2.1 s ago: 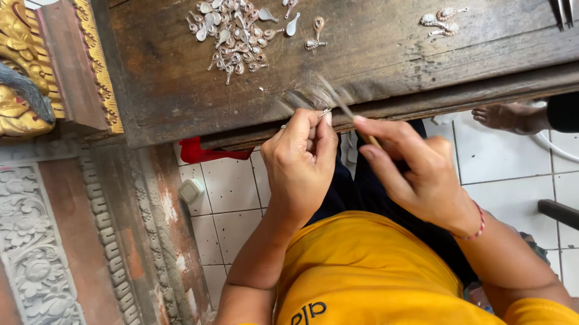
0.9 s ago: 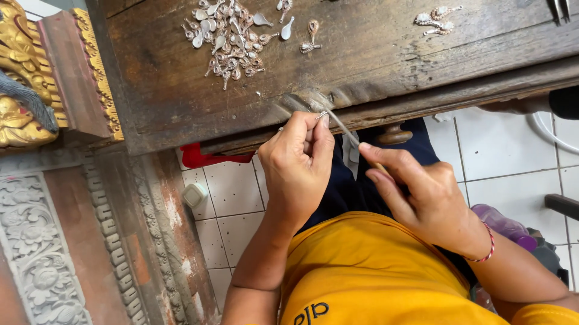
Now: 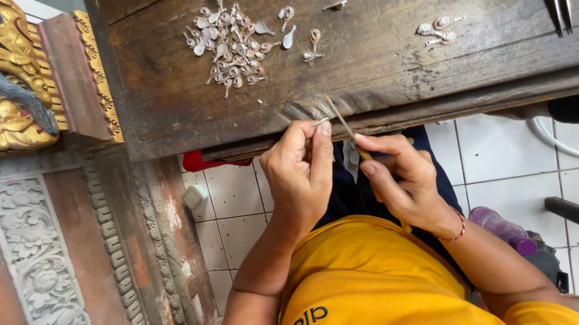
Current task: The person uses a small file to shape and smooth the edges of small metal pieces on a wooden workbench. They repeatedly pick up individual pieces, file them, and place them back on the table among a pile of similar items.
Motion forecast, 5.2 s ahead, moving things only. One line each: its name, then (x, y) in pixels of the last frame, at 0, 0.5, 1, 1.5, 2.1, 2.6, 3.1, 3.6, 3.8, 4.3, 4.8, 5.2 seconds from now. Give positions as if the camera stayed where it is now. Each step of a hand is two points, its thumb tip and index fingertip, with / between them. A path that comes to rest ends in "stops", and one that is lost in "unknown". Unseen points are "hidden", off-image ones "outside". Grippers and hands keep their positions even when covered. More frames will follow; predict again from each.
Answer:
needle file with wooden handle: (358, 146) (346, 139) (362, 160) (384, 118) (385, 129) (372, 126) (354, 135) (372, 158) (342, 129) (362, 148) (370, 158) (366, 149)
small teardrop silver piece: (323, 121) (320, 123) (326, 124) (340, 141) (337, 138) (325, 124) stops
left hand: (320, 126)/(327, 144) (320, 124)/(324, 145) (322, 132)/(322, 144) (333, 150)/(337, 156) (338, 156)/(331, 139) (325, 132)/(320, 128) (325, 127)/(326, 138) (325, 129)/(326, 136) (322, 128)/(325, 138) (321, 128)/(324, 144) stops
right hand: (366, 164)/(356, 138) (363, 169)/(352, 145) (375, 186)/(360, 158) (357, 136)/(354, 131) (354, 142)/(351, 137) (378, 157)/(378, 121) (367, 154)/(352, 134) (383, 181)/(370, 157) (361, 148)/(337, 126) (383, 166)/(359, 146) (387, 179)/(367, 158) (379, 174)/(363, 150)

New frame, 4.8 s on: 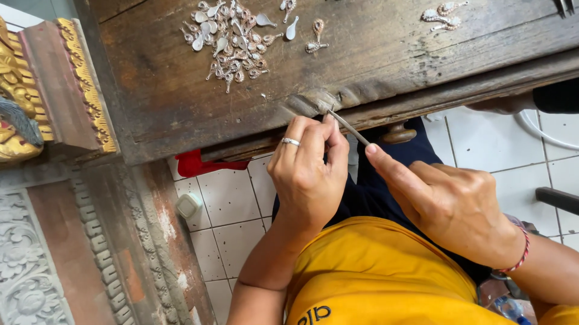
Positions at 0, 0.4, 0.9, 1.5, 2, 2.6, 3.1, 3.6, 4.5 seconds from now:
needle file with wooden handle: (375, 152) (371, 142) (387, 101) (389, 130) (372, 129) (362, 125) (353, 100) (384, 107) (378, 126)
small teardrop silver piece: (329, 113) (329, 114) (332, 116) (331, 114) (332, 116) (332, 116) (330, 116) (351, 146) (331, 118)
left hand: (328, 118)/(330, 134) (327, 118)/(331, 136) (332, 125)/(331, 130) (331, 125)/(330, 124) (330, 124)/(331, 132) (331, 124)/(331, 136) (326, 125)/(329, 137) (345, 155)/(349, 152) (330, 128)/(328, 126)
right hand: (393, 172)/(372, 151) (385, 167)/(369, 143) (392, 130)/(391, 97) (396, 155)/(391, 127) (380, 150)/(372, 125) (377, 141)/(359, 125) (363, 126)/(354, 97) (360, 130)/(352, 125) (375, 148)/(383, 110)

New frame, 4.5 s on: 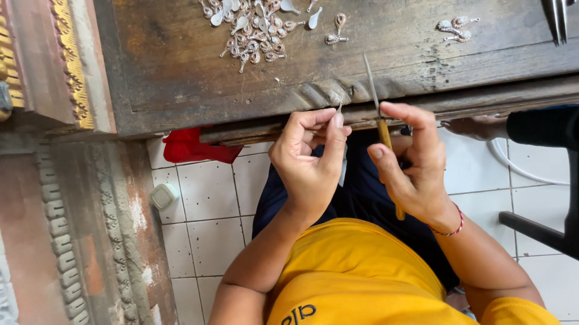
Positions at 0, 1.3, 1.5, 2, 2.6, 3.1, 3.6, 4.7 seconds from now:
needle file with wooden handle: (382, 124) (363, 121) (375, 138) (353, 128) (376, 144) (396, 130) (355, 121) (371, 137)
left hand: (338, 119)/(335, 118) (336, 107)/(339, 117) (337, 109)/(336, 112) stops
right hand: (377, 145)/(388, 109) (373, 137)/(360, 113) (390, 155)/(376, 128) (362, 147)/(350, 122) (386, 158)/(373, 141) (408, 147)/(394, 124) (374, 139)/(352, 118) (378, 165)/(371, 134)

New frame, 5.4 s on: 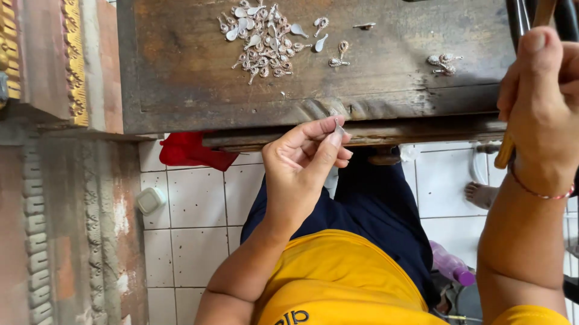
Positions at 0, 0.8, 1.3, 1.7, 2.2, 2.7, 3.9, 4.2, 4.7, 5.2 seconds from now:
needle file with wooden handle: (545, 7) (508, 142) (508, 142) (505, 143) (539, 12) outside (526, 17) (526, 14) (525, 13) (525, 8)
small teardrop silver piece: (339, 129) (336, 138) (335, 140) (342, 141) (357, 142) (364, 120) (345, 75) (351, 55) (360, 44) (362, 53)
left hand: (338, 136)/(342, 121) (323, 146)/(336, 129) (338, 152)/(339, 130) (338, 147)/(345, 129) (353, 149)/(369, 135) (360, 125)/(369, 108) (342, 82)/(335, 82) (350, 67)/(345, 59) (355, 53)/(364, 37) (355, 61)/(369, 44)
right hand: (543, 30)/(505, 94) (555, 22)/(513, 93) (555, 25)/(512, 91) (554, 25)/(511, 94) (538, 22)/outside (539, 13)/outside (518, 36)/(543, 3) (521, 35)/(541, 2) (522, 32)/(538, 2) (519, 28)/outside

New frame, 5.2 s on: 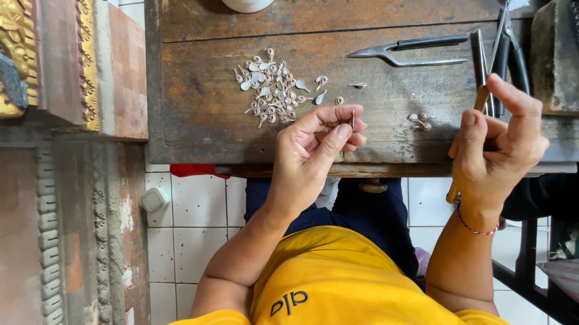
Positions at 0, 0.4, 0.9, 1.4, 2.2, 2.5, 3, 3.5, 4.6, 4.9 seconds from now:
needle file with wooden handle: (483, 92) (483, 91) (483, 94) (424, 162) (371, 162) (380, 185) (358, 193) (353, 180) (388, 162) (394, 165)
small teardrop silver piece: (352, 121) (348, 128) (343, 133) (342, 152) (340, 172) (337, 163) (335, 163) (335, 162) (347, 171) (358, 167)
left hand: (346, 128)/(358, 113) (341, 130)/(355, 119) (342, 147)/(347, 123) (340, 157)/(330, 141) (337, 174)/(340, 175) (333, 169)/(334, 173) (331, 169)/(332, 176) (330, 168)/(330, 179) (346, 177)/(338, 190) (353, 175)/(347, 184)
right hand: (477, 108)/(492, 82) (478, 107)/(492, 83) (478, 108)/(492, 84) (389, 167)/(405, 140) (356, 176)/(361, 149) (384, 205)/(382, 179) (364, 206)/(354, 188) (359, 192)/(348, 176) (369, 174)/(375, 149) (378, 167)/(370, 163)

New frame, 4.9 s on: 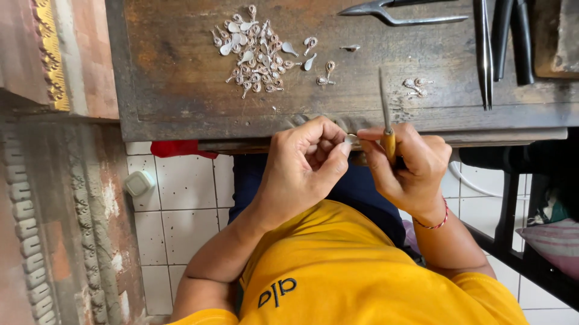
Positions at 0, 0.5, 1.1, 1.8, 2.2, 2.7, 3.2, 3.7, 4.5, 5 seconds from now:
needle file with wooden handle: (389, 136) (406, 127) (407, 126) (399, 126) (401, 131) (414, 140) (381, 171) (355, 179) (349, 177) (352, 170)
small teardrop silver piece: (351, 139) (366, 132) (374, 139) (384, 147) (379, 160) (373, 157) (341, 160) (320, 145) (325, 136) (325, 135)
left hand: (346, 147)/(340, 158) (365, 141)/(365, 128) (380, 147)/(372, 138) (382, 152)/(379, 146) (382, 163)/(382, 156) (370, 168)/(378, 146) (341, 162)/(344, 157) (319, 151)/(318, 148) (323, 142)/(322, 151) (322, 142)/(320, 153)
right hand: (372, 139)/(364, 135) (379, 135)/(375, 134) (383, 142)/(379, 145) (384, 147)/(374, 150) (381, 153)/(373, 153) (378, 157)/(381, 157) (353, 171)/(363, 170) (355, 192)/(357, 168) (355, 190)/(349, 172) (355, 184)/(349, 163)

